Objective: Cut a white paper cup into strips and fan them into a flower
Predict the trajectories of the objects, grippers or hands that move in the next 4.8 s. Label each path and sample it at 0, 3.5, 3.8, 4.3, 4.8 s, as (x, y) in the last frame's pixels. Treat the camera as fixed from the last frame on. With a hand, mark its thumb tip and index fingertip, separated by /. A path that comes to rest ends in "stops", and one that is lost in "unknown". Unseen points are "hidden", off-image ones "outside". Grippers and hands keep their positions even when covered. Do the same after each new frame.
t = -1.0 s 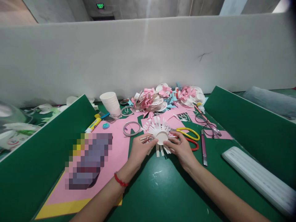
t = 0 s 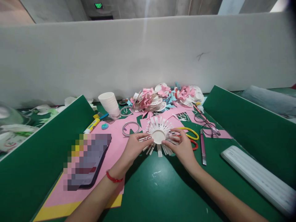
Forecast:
white paper cup cut into strips: (159, 136) hidden hidden hidden (132, 117)
scissors with red and yellow handles: (188, 134) (193, 140) (189, 150) (184, 157) (189, 155)
right hand: (162, 141)/(171, 132) (183, 141)/(180, 135) (175, 152)/(180, 155) (171, 159)/(177, 163) (176, 158)/(179, 159)

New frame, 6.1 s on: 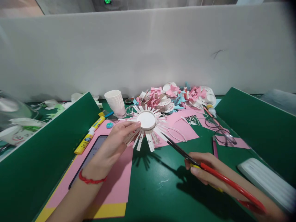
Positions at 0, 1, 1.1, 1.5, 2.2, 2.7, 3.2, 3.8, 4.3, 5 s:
white paper cup cut into strips: (147, 121) (151, 125) (151, 125) (150, 125) (150, 125) (145, 122) (157, 127) (168, 137) (160, 136) (140, 116)
scissors with red and yellow handles: (206, 168) (203, 167) (203, 167) (202, 168) (202, 169) (195, 166) (204, 146) (187, 127) (180, 128) (207, 161)
left hand: (144, 123)/(143, 125) (147, 126)/(145, 128) (147, 127)/(145, 127) (146, 127)/(146, 128) (145, 127)/(144, 128) (142, 123)/(142, 123) (156, 137)/(157, 135) (160, 141)/(161, 137) (156, 135)/(156, 132) (135, 119)/(135, 116)
right hand: (190, 168)/(189, 172) (185, 169)/(192, 177) (184, 168)/(192, 176) (184, 169)/(197, 179) (181, 172)/(197, 179) (184, 177)/(186, 169) (181, 144)/(188, 138) (176, 128)/(177, 120) (167, 130)/(171, 120) (198, 161)/(197, 177)

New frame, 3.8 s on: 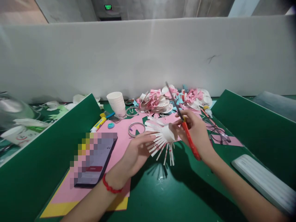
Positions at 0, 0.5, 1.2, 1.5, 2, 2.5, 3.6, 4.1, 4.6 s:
white paper cup cut into strips: (166, 134) (159, 133) (141, 115) (145, 118) (143, 117) (145, 119) (145, 120) (151, 124) (150, 123)
scissors with red and yellow handles: (184, 125) (177, 125) (201, 153) stops
left hand: (159, 137)/(160, 134) (156, 133)/(156, 130) (136, 118)/(137, 115) (142, 120)/(142, 119) (138, 119)/(141, 115) (142, 120)/(142, 121) (142, 121)/(143, 119) (147, 125)/(149, 123) (146, 125)/(147, 123)
right hand: (174, 126)/(175, 119) (166, 127)/(169, 119) (193, 153)/(193, 169) (188, 154)/(192, 170) (187, 155)/(193, 170) (188, 157)/(190, 169) (191, 156)/(203, 171) (196, 155)/(194, 166) unknown

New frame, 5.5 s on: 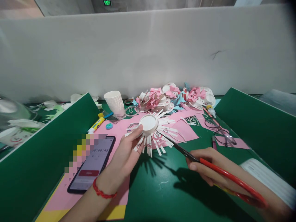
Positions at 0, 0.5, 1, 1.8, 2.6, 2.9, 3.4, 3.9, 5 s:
white paper cup cut into strips: (149, 125) (150, 126) (143, 125) (165, 136) (164, 146) (154, 131) (139, 120) (142, 122) (145, 124)
scissors with red and yellow handles: (203, 162) (204, 163) (201, 159) (194, 141) (191, 135) (199, 131) (194, 170) stops
left hand: (144, 127)/(146, 124) (145, 129)/(148, 125) (149, 139)/(146, 124) (160, 140)/(162, 136) (162, 150)/(159, 143) (154, 134)/(153, 129) (139, 123)/(140, 114) (142, 124)/(143, 116) (143, 127)/(145, 119)
right hand: (184, 165)/(201, 176) (184, 167)/(202, 174) (184, 165)/(197, 168) (176, 140)/(183, 136) (170, 142)/(179, 133) (186, 132)/(187, 129) (186, 184)/(182, 177) (185, 173)/(182, 179) (179, 168)/(182, 179)

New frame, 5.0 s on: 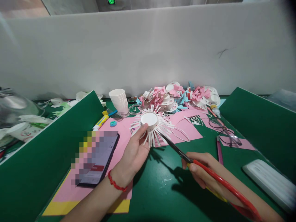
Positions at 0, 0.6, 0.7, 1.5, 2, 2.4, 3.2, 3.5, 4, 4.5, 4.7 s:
white paper cup cut into strips: (149, 121) (150, 122) (150, 122) (146, 119) (153, 123) (162, 128) (162, 128) (163, 129) (155, 124) (148, 118) (150, 118)
scissors with red and yellow handles: (199, 165) (197, 166) (196, 167) (197, 172) (186, 157) (188, 169) (188, 169) (188, 169) (186, 155) (215, 146) (209, 165)
left hand: (148, 124)/(149, 117) (148, 125)/(150, 119) (148, 125)/(150, 119) (142, 122)/(145, 116) (153, 127)/(156, 122) (163, 134)/(166, 126) (161, 131)/(163, 125) (159, 130)/(163, 125) (154, 127)/(156, 121) (147, 121)/(150, 116) (148, 121)/(151, 117)
right hand: (185, 164)/(187, 176) (179, 165)/(189, 175) (177, 168)/(188, 175) (178, 172)/(186, 174) (183, 150)/(180, 146) (172, 134)/(168, 133) (173, 138)/(173, 142) (172, 143)/(171, 150) (193, 160)/(180, 145) (209, 147)/(198, 137) (207, 175)/(190, 168)

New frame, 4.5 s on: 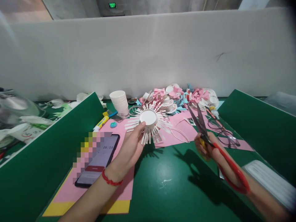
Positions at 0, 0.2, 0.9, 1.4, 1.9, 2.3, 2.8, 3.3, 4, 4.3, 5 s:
white paper cup cut into strips: (148, 120) (150, 119) (153, 123) (155, 124) (154, 123) (154, 123) (155, 123) (151, 121) (160, 128) (161, 129) (156, 128)
scissors with red and yellow handles: (213, 147) (207, 165) (206, 166) (204, 165) (204, 166) (204, 166) (204, 166) (192, 161) (197, 166) stops
left hand: (148, 122)/(151, 118) (149, 122)/(151, 118) (149, 126)/(151, 125) (148, 127)/(150, 126) (147, 127)/(150, 125) (147, 128)/(149, 125) (148, 126)/(150, 123) (146, 125)/(148, 120) (157, 131)/(158, 127) (158, 133)/(158, 131) (152, 131)/(152, 129)
right hand: (208, 148)/(197, 138) (205, 175)/(189, 169) (197, 174)/(188, 171) (192, 172)/(185, 168) (190, 172)/(185, 167) (191, 172)/(185, 168) (192, 173)/(185, 166) (189, 162)/(187, 156) (172, 137)/(169, 139) (171, 140)/(169, 142) (181, 124)/(183, 123)

